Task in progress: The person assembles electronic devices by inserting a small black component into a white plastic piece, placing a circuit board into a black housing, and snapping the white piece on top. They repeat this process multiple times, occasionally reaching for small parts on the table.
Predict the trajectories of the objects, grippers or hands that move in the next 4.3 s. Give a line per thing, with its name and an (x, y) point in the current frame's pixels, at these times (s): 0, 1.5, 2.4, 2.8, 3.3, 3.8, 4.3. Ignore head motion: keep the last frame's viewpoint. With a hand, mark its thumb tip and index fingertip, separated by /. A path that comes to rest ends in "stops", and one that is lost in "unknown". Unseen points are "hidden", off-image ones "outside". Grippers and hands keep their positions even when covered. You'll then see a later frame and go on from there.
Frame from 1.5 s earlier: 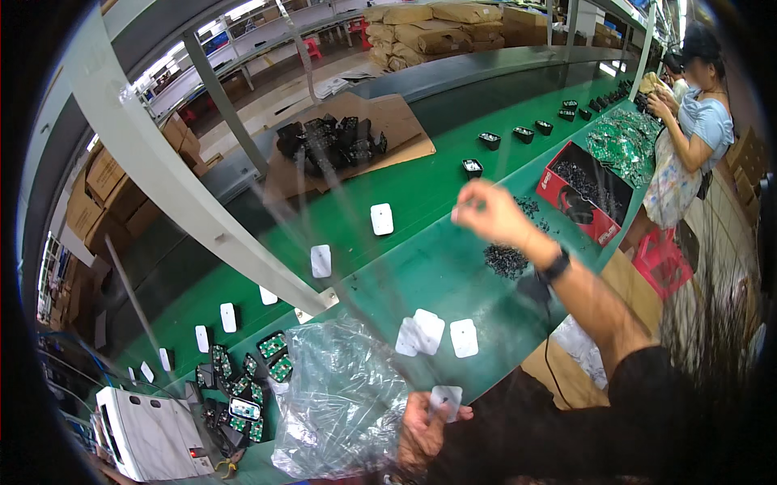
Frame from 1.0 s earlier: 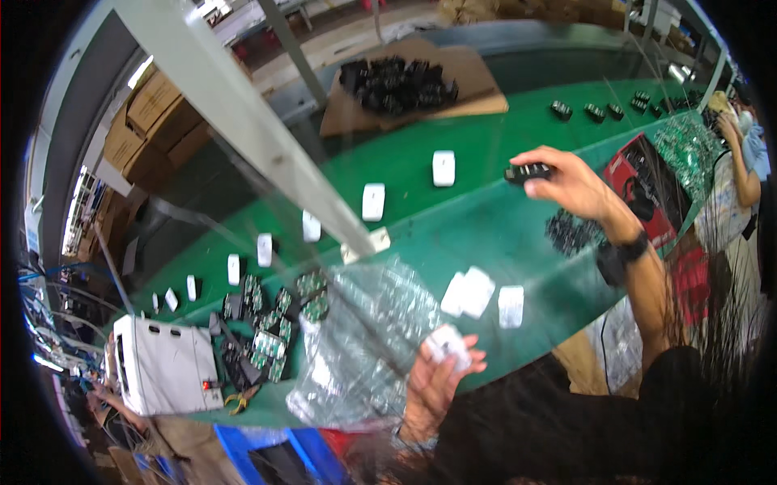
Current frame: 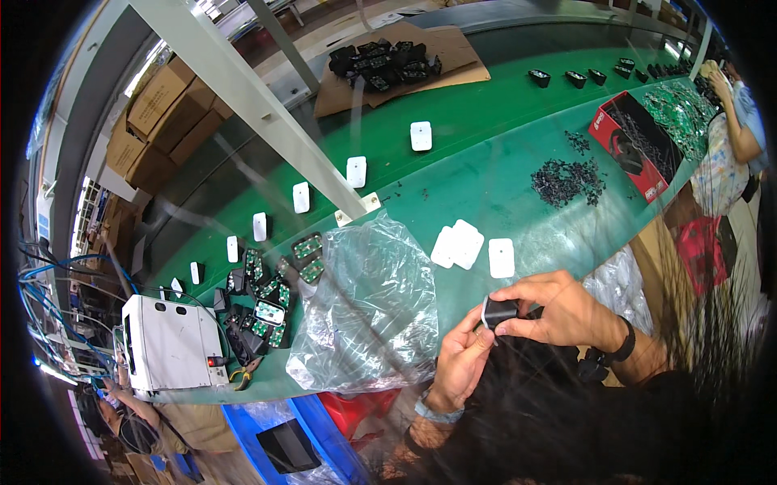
white plastic cover: (486, 313) (436, 131) stops
white plastic cover: (463, 244) (454, 245) (482, 308) (478, 304) (486, 307) (486, 309) (479, 310)
left hand: (489, 329)/(493, 300) (463, 270)/(454, 255) (464, 321)/(459, 299) (488, 320)/(456, 285) (492, 327)/(468, 291) (484, 327)/(470, 299) (474, 317)/(472, 304)
right hand: (506, 330)/(497, 298) (592, 139)/(591, 135) (608, 178)/(607, 177) (585, 204)/(585, 204) (505, 309)/(505, 299) (496, 299)/(490, 279) (488, 311)/(475, 295)

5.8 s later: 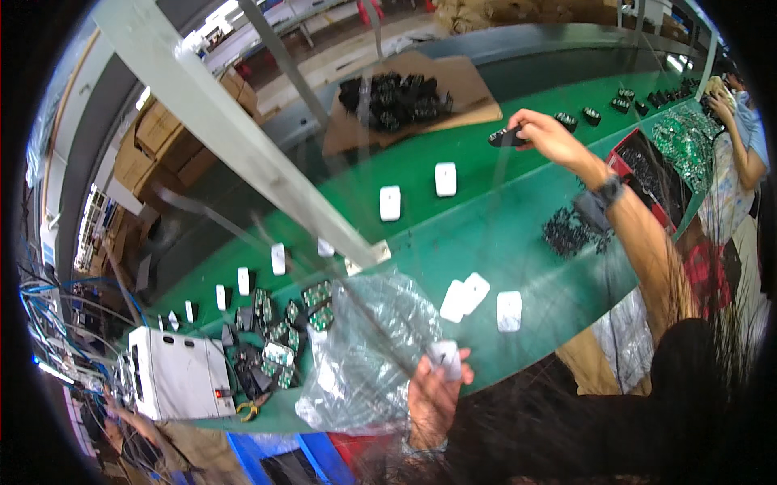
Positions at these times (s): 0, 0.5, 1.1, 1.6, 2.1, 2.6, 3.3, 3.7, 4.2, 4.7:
white plastic cover: (444, 360) (476, 374) (483, 382) (483, 382) (485, 383) (478, 375) (468, 199) stops
black housing with circuit board: (506, 138) (505, 364) (495, 369) (504, 364) (501, 369) (480, 384) hidden hidden hidden hidden
left hand: (435, 365)/(446, 346) (466, 375)/(473, 345) (486, 383)/(490, 357) (490, 384)/(486, 352) (492, 387)/(493, 357) (494, 372)/(469, 359) (486, 448)/(476, 439) (537, 477)/(540, 473) (510, 446)/(520, 458) (484, 457)/(499, 461)
right hand: (520, 133)/(512, 131) (512, 363)/(502, 352) (499, 377)/(496, 357) (506, 374)/(502, 355) (504, 379)/(499, 359) (497, 374)/(481, 347) (490, 148)/(501, 134) (610, 184)/(609, 182) (593, 168)/(590, 161) (578, 168)/(576, 165)

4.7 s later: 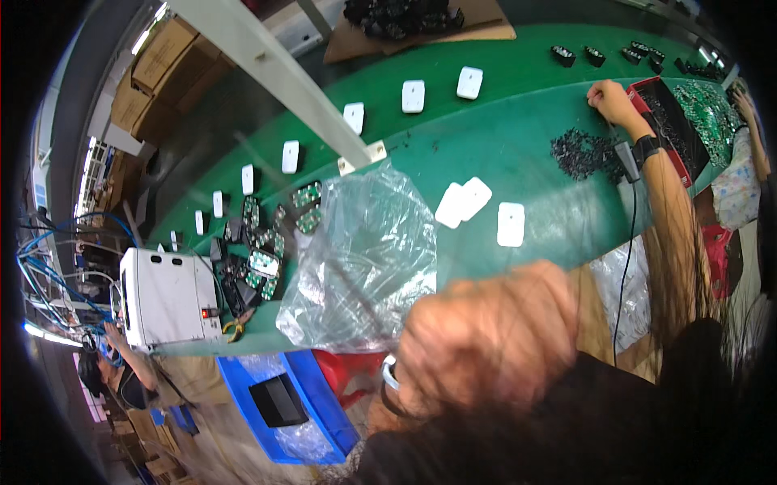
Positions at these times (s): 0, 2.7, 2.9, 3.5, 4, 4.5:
white plastic cover: (450, 206) (461, 265) (472, 254) (480, 277) (476, 285) (465, 279)
left hand: (481, 372)/(499, 384) (466, 297)/(446, 255) (474, 283)/(450, 242) (488, 295)/(474, 264) (492, 290)/(484, 280) (480, 295)/(461, 261)

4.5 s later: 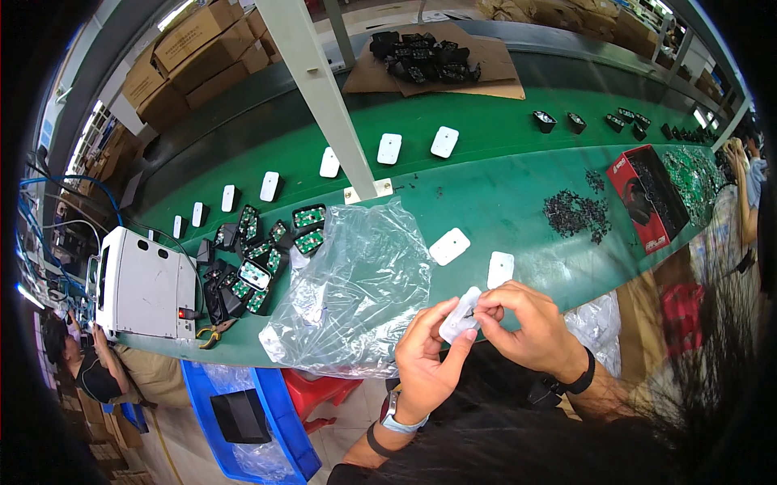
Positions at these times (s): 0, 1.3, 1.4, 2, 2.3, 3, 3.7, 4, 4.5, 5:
white plastic cover: (461, 315) (437, 311) (426, 308) (457, 307) (473, 325) (474, 322) (490, 143) (466, 143) stops
white plastic cover: (449, 246) (449, 246) (449, 246) (449, 246) (449, 246) (449, 246) (449, 246) (451, 244) (489, 266) (505, 280)
black housing with circuit board: (544, 121) (536, 122) (530, 124) (512, 314) (494, 321) (492, 314) (497, 153) (484, 154) (462, 156) (462, 156)
left hand: (469, 333)/(455, 300) (441, 308)/(440, 301) (434, 306)/(434, 298) (445, 301)/(465, 283) (470, 329)/(482, 305) (487, 337)/(473, 300) (459, 294)/(454, 271) (451, 272)/(448, 252) (482, 292)/(472, 263) (502, 298)/(489, 268)
right hand: (479, 319)/(484, 300) (531, 129)/(541, 112) (529, 135)/(535, 119) (524, 318)/(530, 284) (503, 336)/(502, 308) (495, 329)/(494, 308) (494, 138)/(501, 125) (569, 139)/(572, 134) (597, 174)/(596, 172) (597, 169)/(596, 169)

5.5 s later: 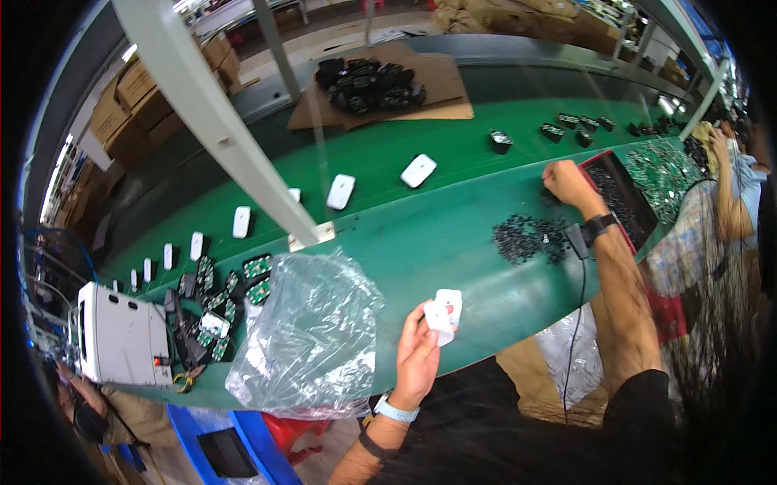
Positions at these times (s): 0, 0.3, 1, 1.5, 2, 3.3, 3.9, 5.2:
white plastic cover: (438, 321) (430, 324) (429, 326) (434, 326) (434, 325) (429, 319) (432, 314) (450, 153)
black housing with circuit board: (499, 142) (499, 142) (499, 142) (499, 142) (499, 142) (455, 324) (452, 317) (452, 166)
left hand: (435, 330)/(429, 300) (421, 329)/(423, 298) (419, 327)/(430, 303) (421, 326)/(438, 309) (441, 329)/(442, 313) (421, 324)/(431, 298) (445, 336)/(443, 311) (455, 331)/(440, 317)
right hand: (549, 179)/(548, 179) (487, 277)/(487, 270) (446, 318)/(444, 312) (447, 315)/(440, 294) (444, 327)/(439, 304) (455, 320)/(453, 302) (453, 318)/(455, 301) (451, 145)/(467, 128)

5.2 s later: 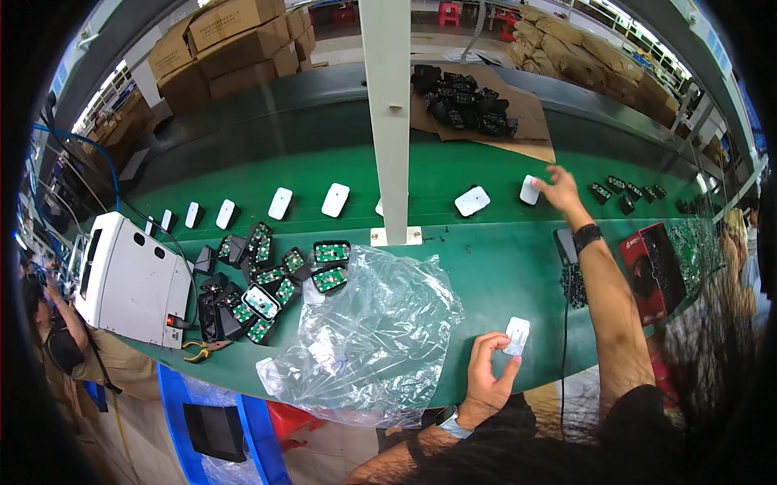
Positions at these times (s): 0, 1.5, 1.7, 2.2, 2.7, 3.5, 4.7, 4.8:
white plastic cover: (472, 201) (500, 346) (498, 343) (503, 341) (504, 350) stops
white plastic cover: (531, 189) (554, 205) stops
black housing with circuit board: (471, 213) (484, 335) (484, 333) (489, 335) (494, 339) (509, 330) (471, 336) (474, 337)
left hand: (516, 356)/(507, 340) (489, 350)/(489, 325) (492, 352)/(483, 326) (496, 354)/(486, 327) (498, 352)/(498, 327) (504, 350)/(511, 344) (471, 340)/(475, 316) (479, 344)/(477, 319)
right hand: (534, 182)/(550, 170) (511, 357)/(523, 339) (513, 357)/(522, 338) (518, 355)/(525, 332) (519, 347)/(528, 321) (519, 348)/(520, 322) (527, 357)/(526, 328) (527, 356)/(525, 334)

